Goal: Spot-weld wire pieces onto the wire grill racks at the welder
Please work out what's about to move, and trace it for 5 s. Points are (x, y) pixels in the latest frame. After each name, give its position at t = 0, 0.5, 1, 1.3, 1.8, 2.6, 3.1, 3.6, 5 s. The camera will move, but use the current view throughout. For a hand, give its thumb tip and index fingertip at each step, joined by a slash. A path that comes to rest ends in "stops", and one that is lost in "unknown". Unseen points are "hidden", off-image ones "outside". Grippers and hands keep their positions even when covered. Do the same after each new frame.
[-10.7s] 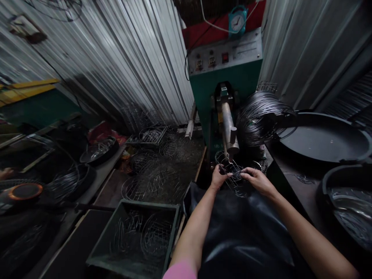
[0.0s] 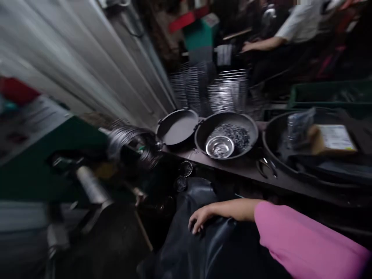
round wire grill rack: hidden hidden (169, 227) (170, 224) (176, 219) (173, 218) (184, 222) (185, 224) (184, 230)
right hand: (194, 234)/(191, 229) (191, 235)/(193, 231) (180, 194)/(175, 198) (177, 194)/(173, 191) (180, 187)/(177, 185) (186, 202)/(183, 182) (118, 150)/(119, 147) (135, 146)/(132, 151) (187, 164)/(189, 167)

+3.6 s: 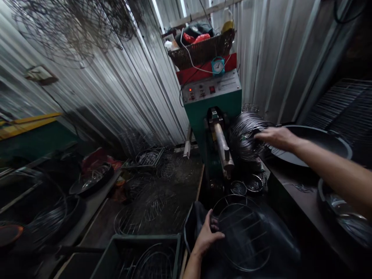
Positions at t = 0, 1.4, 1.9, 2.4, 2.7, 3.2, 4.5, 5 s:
round wire grill rack: (242, 234) (239, 238) (242, 237) (244, 234) (245, 231) (251, 234) (245, 231) (236, 202)
wire ring: hidden (293, 191) (276, 207) (259, 222) (249, 232) (255, 230) (252, 239) (235, 194)
left hand: (224, 235)/(212, 209) (217, 227)/(211, 212) (221, 226)/(214, 212) (207, 203)/(219, 209) (207, 203)/(220, 208) (222, 209)/(223, 202) (237, 210)/(230, 202) (233, 202)/(221, 201)
right hand: (263, 140)/(256, 141) (290, 194)/(290, 200) (313, 188)/(298, 178) unknown

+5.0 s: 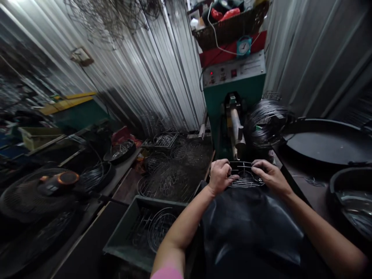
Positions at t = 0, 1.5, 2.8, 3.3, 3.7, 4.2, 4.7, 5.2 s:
round wire grill rack: (243, 175) (240, 167) (241, 167) (240, 168) (246, 172) (238, 167) stops
left hand: (239, 176)/(229, 173) (234, 168)/(228, 167) (235, 167)/(228, 166) (252, 183)/(241, 172) (255, 182)/(247, 173) (246, 176)/(239, 166) (247, 174)/(240, 167) (231, 161)/(228, 158)
right hand: (252, 168)/(254, 169) (246, 159)/(250, 164) (249, 160)/(252, 163) (262, 169)/(259, 170) (262, 177)/(260, 177) (250, 167)/(248, 169) (260, 175)/(259, 176) (242, 161)/(242, 164)

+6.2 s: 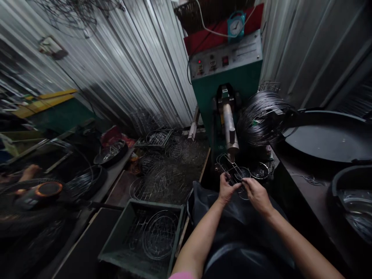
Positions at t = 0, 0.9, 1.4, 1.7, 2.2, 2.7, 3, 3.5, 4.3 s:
right hand: (244, 184)/(240, 183) (243, 178)/(241, 177) (243, 174)/(243, 178) (244, 174)/(243, 178) (246, 184)/(245, 179) (253, 195)/(253, 190) (252, 196)/(251, 194) (252, 192)/(249, 191) (244, 174)/(247, 182)

